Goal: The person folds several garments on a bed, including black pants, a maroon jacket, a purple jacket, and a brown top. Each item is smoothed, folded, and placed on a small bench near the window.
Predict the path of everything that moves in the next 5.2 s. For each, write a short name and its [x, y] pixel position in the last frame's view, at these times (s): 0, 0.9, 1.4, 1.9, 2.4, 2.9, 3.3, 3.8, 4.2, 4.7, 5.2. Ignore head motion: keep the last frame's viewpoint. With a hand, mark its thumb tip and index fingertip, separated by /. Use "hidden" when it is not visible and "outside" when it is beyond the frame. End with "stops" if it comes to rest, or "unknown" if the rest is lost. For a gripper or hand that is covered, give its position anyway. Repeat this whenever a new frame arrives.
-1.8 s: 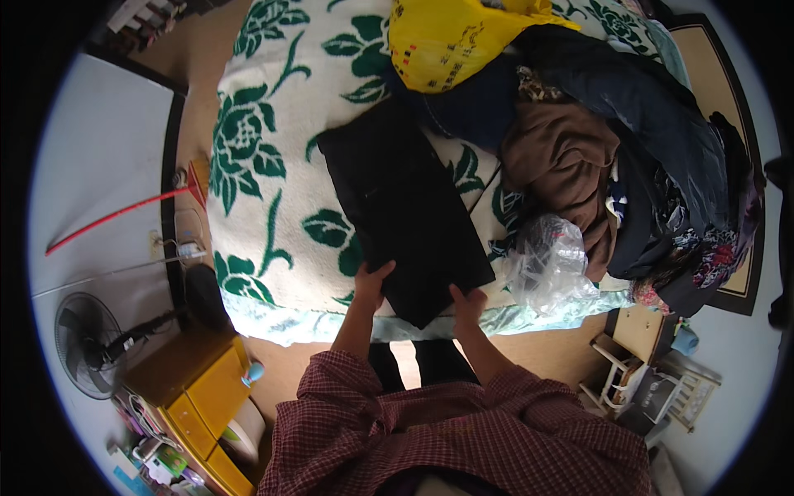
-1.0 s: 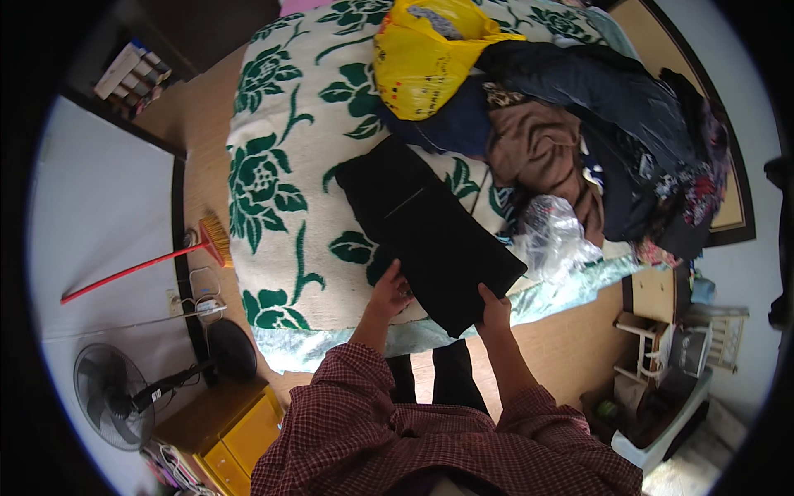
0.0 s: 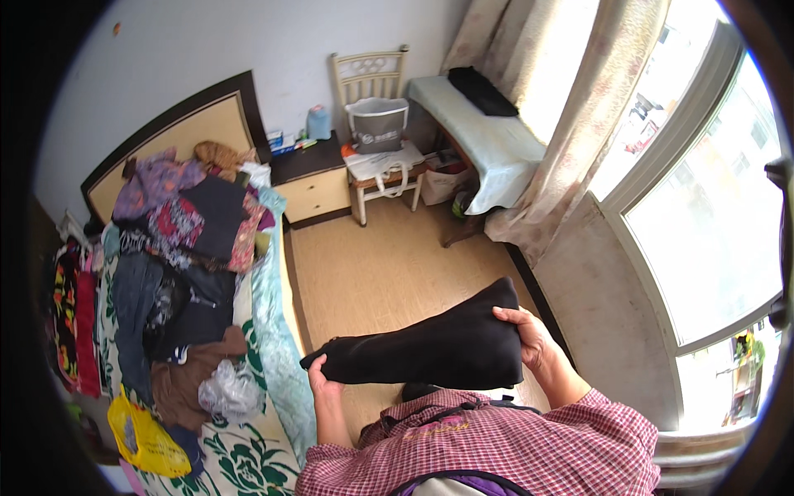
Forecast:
black pants with pocket zipper: [428, 347] [503, 148] [501, 109] [480, 108] [479, 108] [475, 109] [479, 109] [479, 109] [479, 109] hidden hidden
left hand: [323, 354]/[331, 342] [445, 100]/[449, 104] [459, 76]/[463, 80] [456, 81]/[451, 86] [453, 86]/[441, 78] [450, 83]/[437, 78] [477, 84]/[481, 76] [471, 84]/[472, 75] [484, 84]/[483, 76] [458, 248]/[463, 257] [503, 346]/[498, 341]
right hand: [496, 311]/[485, 310] [567, 156]/[556, 156] [550, 109]/[542, 110] [511, 123]/[507, 126] [505, 119]/[505, 127] [505, 122]/[505, 130] [503, 103]/[513, 102] [494, 114]/[515, 115] [484, 164]/[494, 169] [388, 277]/[386, 289] [282, 346]/[279, 341]

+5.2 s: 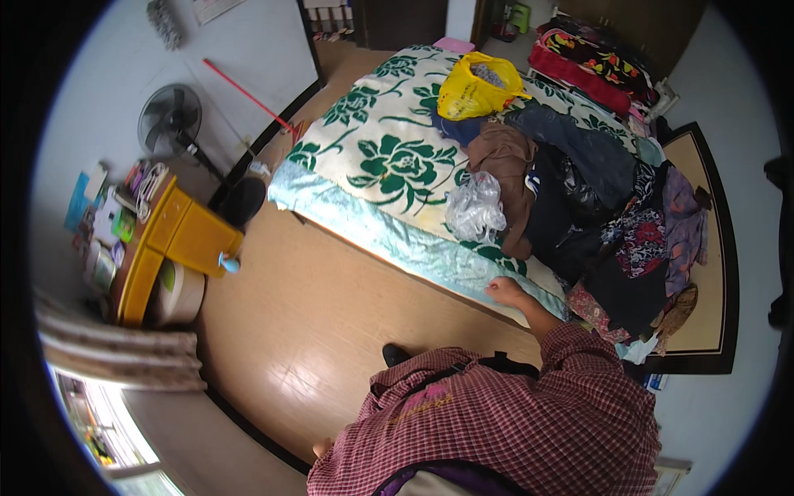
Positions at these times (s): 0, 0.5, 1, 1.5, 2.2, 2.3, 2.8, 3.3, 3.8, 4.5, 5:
yellow plastic bag: [479, 87] [479, 87] [479, 86] [441, 110] [433, 125] [433, 125] [433, 125] [440, 105] [442, 100] [428, 94] [428, 94]
blue-gray patterned garment: [488, 74] [488, 74] [488, 74] [488, 74] [439, 80] [445, 54] [504, 23] [583, 117] [552, 113] stops
black pants: hidden hidden [444, 96] [444, 96] [444, 96] [444, 96] [444, 96] [444, 96] [446, 109] [444, 45] [375, 103]
left hand: [325, 434]/[333, 435] [323, 273]/[324, 272] [309, 332]/[309, 337] [330, 255]/[329, 255] [339, 236]/[339, 237] [356, 183]/[352, 180] [421, 97]/[410, 66] [427, 120]/[429, 97] [427, 133]/[431, 130] [389, 61]/[425, 71] [356, 85]/[372, 86]
right hand: [485, 289]/[491, 289] [476, 150]/[482, 149] [461, 95]/[469, 94] [431, 112]/[437, 117] [452, 68]/[452, 69] [463, 38]/[459, 37] [517, 2]/[517, 0] [592, 49]/[604, 43] [424, 128]/[437, 111] [485, 48]/[473, 49] [395, 92]/[400, 84]

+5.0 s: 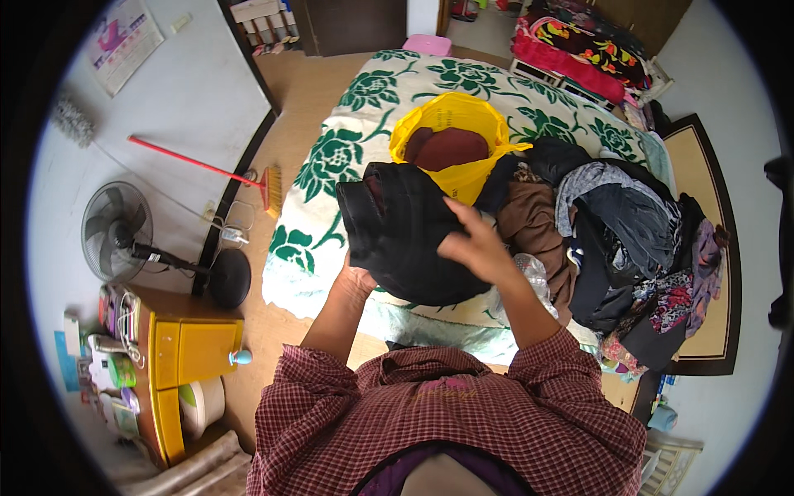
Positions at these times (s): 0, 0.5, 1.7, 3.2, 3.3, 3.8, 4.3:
black pants: [409, 233] [391, 273] [375, 293] [333, 374] [343, 374] [322, 358] [318, 397]
left hand: [376, 215]/[397, 202] [376, 278]/[372, 251] [337, 274]/[337, 257] [213, 389]/[207, 381] [210, 387]/[205, 379] [101, 353]/[104, 341] [179, 387]/[175, 377]
right hand: [451, 235]/[448, 208] [420, 316]/[409, 264] [435, 239]/[418, 230] [494, 351]/[483, 336] [503, 347]/[493, 331] [603, 328]/[591, 282] [525, 385]/[517, 372]

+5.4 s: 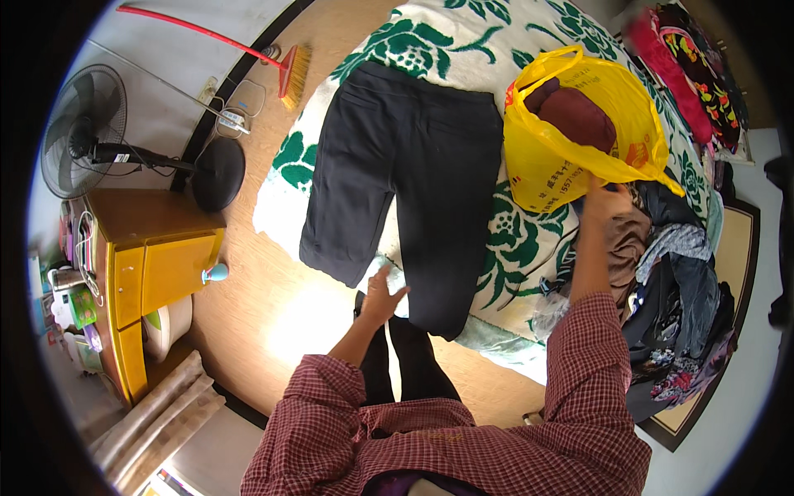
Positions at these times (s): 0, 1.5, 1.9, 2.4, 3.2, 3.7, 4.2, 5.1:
black pants: [403, 174] [408, 186] [401, 177] [401, 177] [388, 186] [380, 205] [393, 181] [401, 171]
left hand: [402, 288]/[382, 266] [432, 400]/[438, 394] [409, 203]/[423, 198] [319, 259]/[292, 242] [314, 347]/[318, 334] [306, 390]/[313, 386] [309, 173]/[326, 173] [326, 263]/[324, 258]
right hand: [594, 168]/[625, 174] [453, 421]/[446, 411] [509, 195]/[489, 199] [376, 294]/[382, 281] [332, 335]/[336, 319] [324, 395]/[321, 386] [376, 184]/[372, 185] [385, 133]/[394, 122]

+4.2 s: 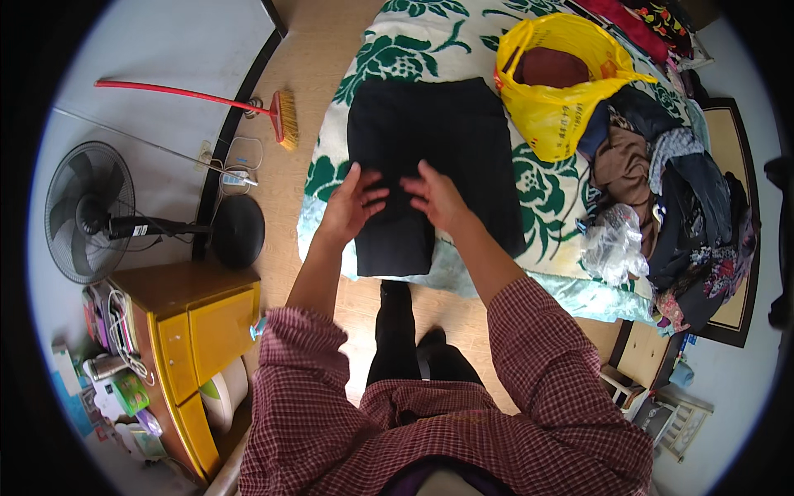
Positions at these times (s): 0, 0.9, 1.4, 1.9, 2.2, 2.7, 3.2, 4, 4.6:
black pants: [432, 167] [427, 165] [430, 157] [463, 157] [477, 170] [478, 169] [478, 176] [578, 415] [625, 478]
left hand: [358, 178]/[370, 178] [384, 269]/[378, 267] [393, 262]/[383, 263] [502, 264]/[500, 248] [531, 262]/[530, 257] [466, 208]/[455, 187] [454, 162]/[447, 164] [569, 311]/[573, 323] [664, 414]/[657, 427]
right hand: [419, 173]/[412, 178] [401, 136]/[406, 125] [347, 158]/[373, 134] [472, 119]/[477, 110] [502, 140]/[507, 135] [534, 216]/[550, 220] [506, 242]/[501, 242] [605, 471]/[606, 460] outside

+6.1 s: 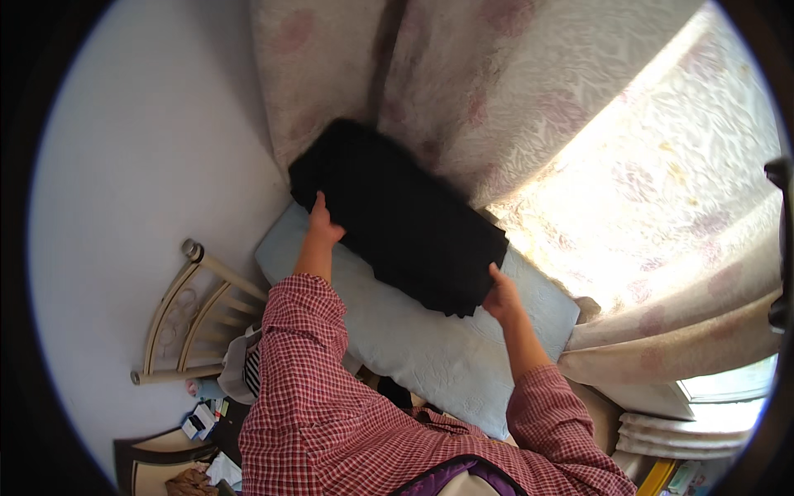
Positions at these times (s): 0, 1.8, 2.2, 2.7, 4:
black pants: [399, 221] [394, 290] [394, 290] [394, 290] hidden
left hand: [321, 183]/[341, 183] [365, 453]/[349, 448] outside outside outside
right hand: [497, 260]/[486, 262] [449, 450]/[439, 439] outside outside outside

